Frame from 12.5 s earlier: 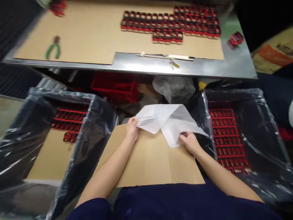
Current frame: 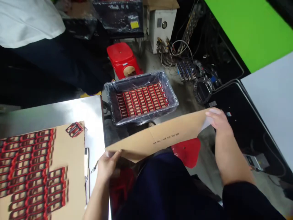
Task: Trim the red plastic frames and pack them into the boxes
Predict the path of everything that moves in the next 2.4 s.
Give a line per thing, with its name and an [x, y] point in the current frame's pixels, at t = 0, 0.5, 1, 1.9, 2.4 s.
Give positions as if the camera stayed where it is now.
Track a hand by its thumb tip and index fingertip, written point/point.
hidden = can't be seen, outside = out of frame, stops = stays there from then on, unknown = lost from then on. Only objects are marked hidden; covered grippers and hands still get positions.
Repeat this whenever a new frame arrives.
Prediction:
white foam sheet: [207, 123] [168, 77] [168, 92] [166, 89] [166, 91]
printed cardboard sheet: [158, 137] [141, 98] [139, 99] [142, 102] [142, 103]
left hand: [118, 149]/[117, 150] [111, 91]/[105, 88] [124, 97]/[113, 93] [131, 112]/[125, 106] [130, 119]/[126, 112]
right hand: [204, 112]/[206, 111] [165, 75]/[166, 75] [158, 83]/[157, 81] [154, 99]/[153, 89] [161, 109]/[157, 99]

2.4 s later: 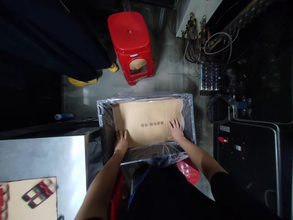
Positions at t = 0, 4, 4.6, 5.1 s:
printed cardboard sheet: [147, 123] [148, 147] stops
red and black plastic frame: [36, 191] [45, 189] outside outside
right hand: [170, 138]/[168, 122] outside outside outside

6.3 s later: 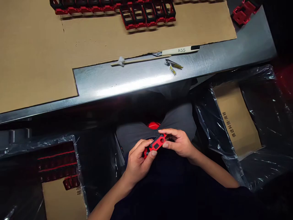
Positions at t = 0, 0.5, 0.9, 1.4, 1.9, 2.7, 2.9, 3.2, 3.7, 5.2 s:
left hand: [155, 150]/[155, 143] [152, 151]/[152, 141] [155, 153]/[155, 154] [155, 153]/[154, 157] [155, 152]/[155, 154] [154, 150]/[156, 142] [153, 151]/[151, 136] [159, 154]/[153, 144] [155, 153]/[151, 146] [159, 154]/[148, 133]
right hand: [161, 146]/[157, 133] [159, 147]/[155, 134] [156, 138]/[148, 131] [154, 140]/[149, 134] [156, 139]/[154, 135] [158, 141]/[156, 144] [159, 148]/[155, 150] [157, 151]/[153, 153] [163, 150]/[155, 145] [156, 149]/[153, 151]

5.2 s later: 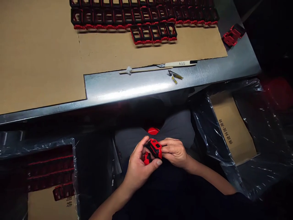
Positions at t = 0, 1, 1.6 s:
red and black plastic frame: [152, 151] [148, 154] [153, 157]
metal nail clippers: [174, 76] [177, 75] [175, 148]
left hand: [161, 158]/[149, 137] [152, 160]/[142, 140] [157, 164]/[154, 142]
right hand: [158, 153]/[155, 155] [173, 80]/[179, 76] [177, 151]/[173, 146]

